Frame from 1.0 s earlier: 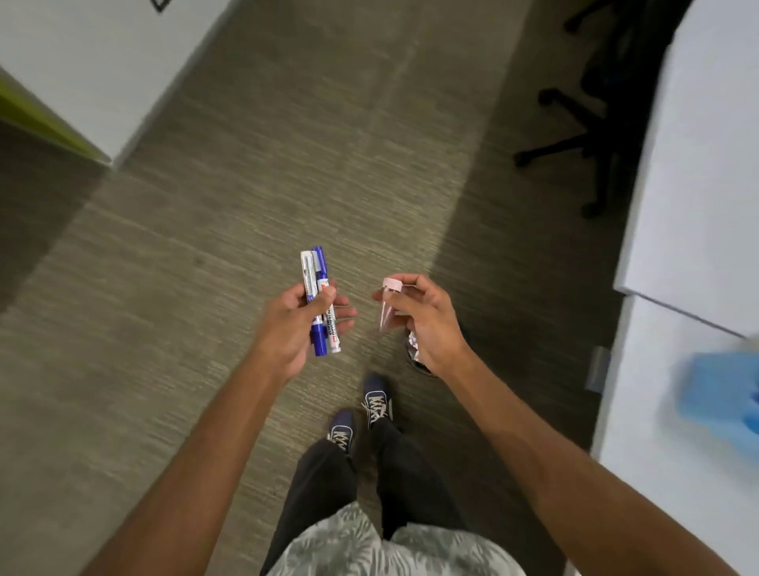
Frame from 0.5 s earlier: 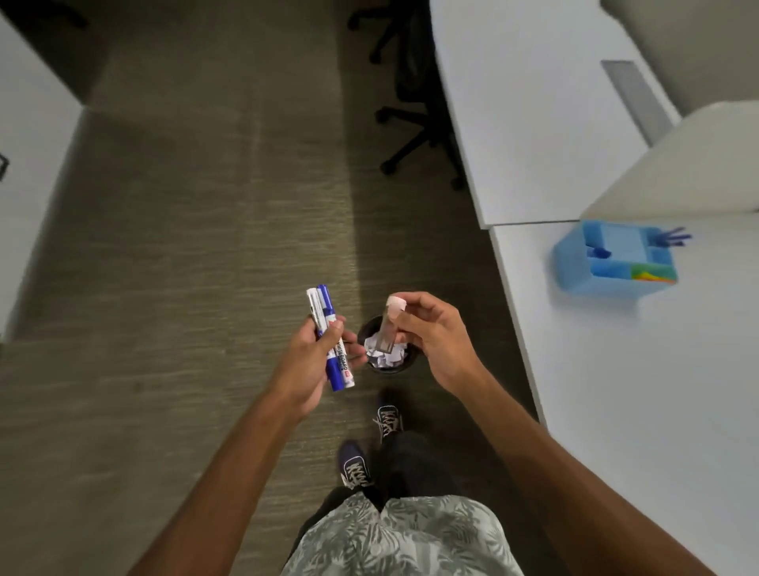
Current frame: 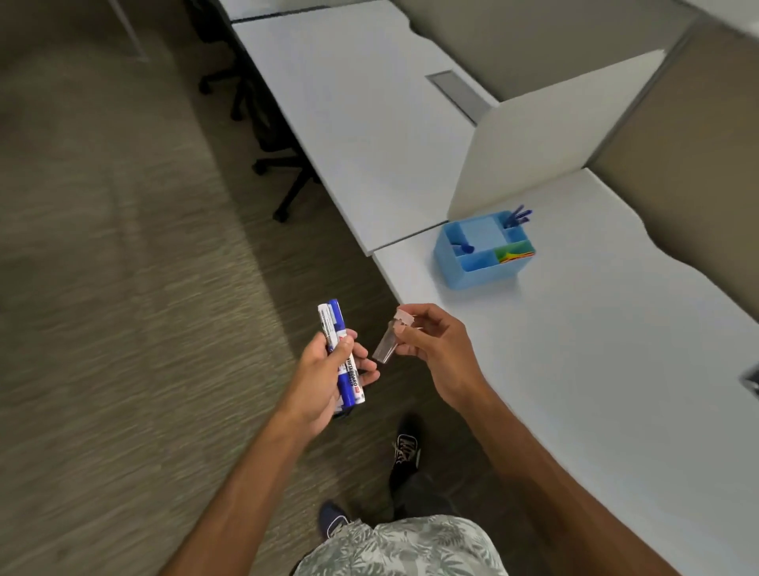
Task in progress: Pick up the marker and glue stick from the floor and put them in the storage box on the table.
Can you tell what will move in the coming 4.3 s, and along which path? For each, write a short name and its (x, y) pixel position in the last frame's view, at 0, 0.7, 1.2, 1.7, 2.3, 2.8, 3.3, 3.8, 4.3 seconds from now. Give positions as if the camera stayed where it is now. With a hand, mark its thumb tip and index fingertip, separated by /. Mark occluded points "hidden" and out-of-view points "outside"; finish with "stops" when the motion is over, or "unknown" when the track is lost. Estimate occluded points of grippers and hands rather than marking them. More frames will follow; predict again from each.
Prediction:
white marker with blue cap: (336, 355) (451, 257) (472, 228) (462, 217) (468, 218) (467, 209) (460, 202) (465, 199) (481, 196)
white marker with blue cap: (347, 350) (460, 256) (478, 231) (469, 222) (475, 223) (487, 213) (492, 178) (475, 194) (487, 196)
clear glue stick with pale pink cap: (393, 337) (507, 248) (539, 222) (518, 237) hidden hidden hidden (513, 229) (513, 229)
left hand: (348, 340)/(356, 335) (464, 242)/(469, 243) (485, 218)/(491, 222) (476, 207)/(479, 210) (483, 210)/(485, 213) (482, 192)/(483, 204) (460, 183)/(466, 191) (469, 186)/(470, 187) (463, 186)/(459, 193)
right hand: (395, 324)/(396, 309) (519, 243)/(527, 240) (551, 220)/(556, 220) (522, 230)/(525, 233) (512, 210)/(510, 213) (500, 185)/(501, 187) (515, 191)/(517, 193) (495, 202)/(500, 194) (509, 198)/(512, 195)

